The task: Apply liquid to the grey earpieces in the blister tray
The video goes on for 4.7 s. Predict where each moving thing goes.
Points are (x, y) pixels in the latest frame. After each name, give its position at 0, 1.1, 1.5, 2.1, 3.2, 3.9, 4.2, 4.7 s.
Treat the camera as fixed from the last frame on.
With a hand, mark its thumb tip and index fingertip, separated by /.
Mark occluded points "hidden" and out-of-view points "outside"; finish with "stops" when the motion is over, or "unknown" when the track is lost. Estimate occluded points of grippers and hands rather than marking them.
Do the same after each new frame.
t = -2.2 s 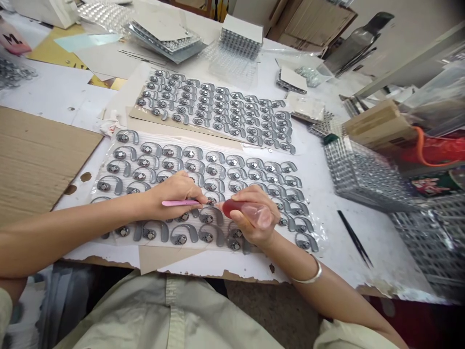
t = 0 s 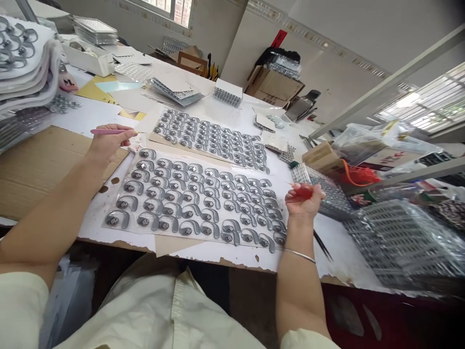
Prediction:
red liquid squeeze bottle: (304, 194) (301, 201) (301, 203) (317, 171) (229, 189) (223, 192) stops
pink tweezers: (113, 132) (116, 137) (113, 137) (137, 128) (178, 220) (177, 224) stops
blister tray of grey earpieces: (196, 199) (199, 200) (198, 202) (189, 207) stops
left hand: (136, 133)/(133, 132) (146, 141)/(139, 146) (137, 149)/(136, 149) (161, 134)/(158, 130) (199, 203)/(192, 208) stops
right hand: (319, 185)/(302, 187) (310, 188)/(303, 193) (307, 192)/(304, 197) (332, 158)/(319, 167) (216, 188)/(222, 182) (212, 192)/(216, 188) (210, 192)/(214, 187) (210, 192)/(213, 191)

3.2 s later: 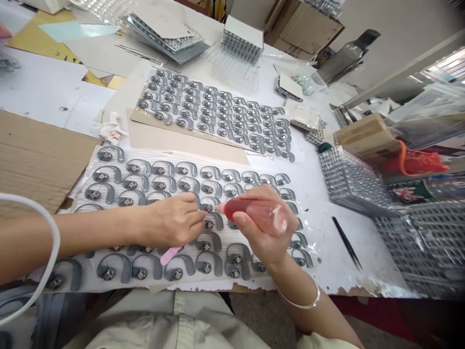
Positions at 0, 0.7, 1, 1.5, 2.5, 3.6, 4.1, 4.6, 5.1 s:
red liquid squeeze bottle: (254, 213) (241, 211) (236, 211) (237, 211) (239, 209) (247, 211) (244, 211) (245, 212) (243, 216)
right hand: (232, 211)/(242, 199) (223, 208)/(230, 203) (220, 208)/(226, 201) (220, 207)/(225, 205) (223, 205)/(227, 206) (230, 205)/(236, 207) (228, 205)/(232, 206) (228, 205)/(235, 209) (224, 210)/(231, 210)

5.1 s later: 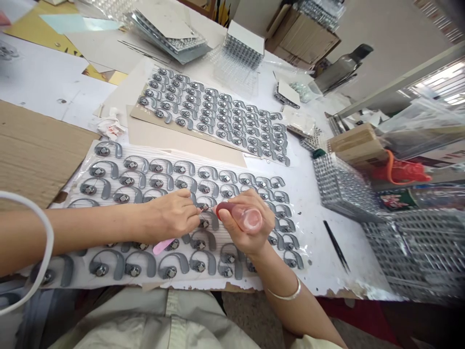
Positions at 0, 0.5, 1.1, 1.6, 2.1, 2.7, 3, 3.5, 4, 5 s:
red liquid squeeze bottle: (239, 215) (240, 213) (240, 213) (238, 214) (236, 214) (235, 214) (234, 216) (294, 187) (362, 177) (250, 165)
pink tweezers: (166, 243) (168, 236) (169, 229) (174, 213) (176, 207) (177, 206) (177, 206) (176, 204) (165, 172) (173, 219)
left hand: (194, 217)/(188, 223) (193, 217)/(187, 222) (191, 213)/(190, 219) (188, 211)/(193, 217) (191, 210)/(195, 212) (193, 210)/(194, 212) (192, 210)/(195, 212) (192, 210)/(196, 212) (190, 179)/(190, 177) (201, 195)/(195, 201)
right hand: (221, 209)/(228, 209) (223, 207)/(229, 209) (223, 207)/(229, 209) (220, 208)/(225, 210) (221, 208)/(224, 208) (219, 208)/(222, 208) (217, 211)/(223, 207) (322, 171)/(289, 180) (408, 159)/(346, 164) (250, 152)/(245, 160)

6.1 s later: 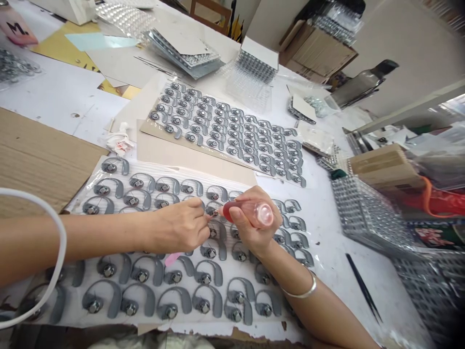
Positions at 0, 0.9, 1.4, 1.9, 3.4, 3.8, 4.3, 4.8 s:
red liquid squeeze bottle: (248, 212) (247, 214) (251, 214) (250, 214) (284, 215) (261, 239) (255, 236) (253, 241)
right hand: (231, 208)/(237, 202) (229, 208)/(235, 207) (232, 208)/(239, 203) (233, 207)/(238, 209) (274, 212)/(275, 197) (243, 233)/(254, 220) (238, 231)/(247, 219) (235, 234)/(245, 221)

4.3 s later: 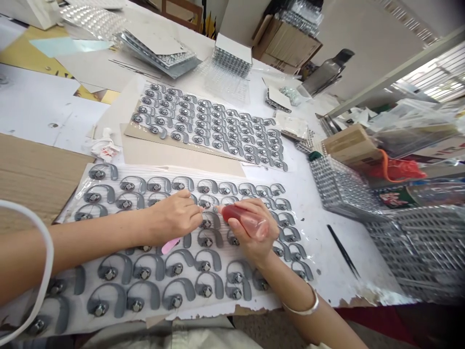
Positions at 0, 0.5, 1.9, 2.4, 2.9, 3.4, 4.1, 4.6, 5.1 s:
red liquid squeeze bottle: (244, 219) (243, 224) (236, 235) (237, 235) (241, 228) (236, 231) (234, 235) (268, 220) (344, 204)
pink tweezers: (173, 243) (173, 244) (173, 241) (175, 236) (179, 221) (178, 213) (179, 213) (179, 214) (178, 194)
left hand: (200, 215)/(191, 222) (200, 216)/(194, 222) (197, 216)/(192, 222) (194, 216)/(193, 220) (194, 213)/(194, 218) (194, 212)/(195, 218) (193, 211)/(197, 216) (193, 212)/(197, 217) (203, 196)/(204, 194)
right hand: (229, 217)/(236, 205) (227, 220)/(234, 207) (218, 230)/(225, 219) (219, 230)/(227, 218) (226, 224)/(231, 213) (222, 229)/(227, 215) (217, 233)/(223, 218) (262, 220)/(256, 206) (355, 196)/(344, 196)

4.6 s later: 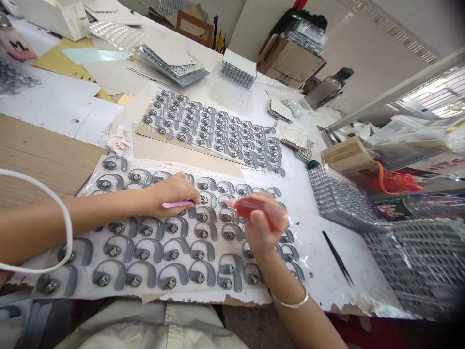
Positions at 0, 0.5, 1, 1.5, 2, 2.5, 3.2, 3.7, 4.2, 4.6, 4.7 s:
red liquid squeeze bottle: (259, 210) (325, 198) (279, 167) (238, 172) (231, 175) (230, 176) (230, 175) (230, 175) (231, 176) (236, 177) (235, 177)
pink tweezers: (179, 204) (180, 184) (183, 203) (177, 216) stops
left hand: (193, 203)/(196, 208) (202, 187)/(204, 185) (205, 188)/(206, 192) (202, 192)/(198, 195) (202, 194)/(197, 195) stops
right hand: (253, 210)/(249, 199) (334, 190)/(326, 191) (274, 156)/(267, 163) (227, 166)/(231, 167) (218, 171)/(222, 174) (217, 173)/(222, 175) (219, 172)/(221, 174) (219, 171)/(222, 175) (219, 172)/(223, 173) (225, 172)/(229, 172) (224, 172)/(228, 171)

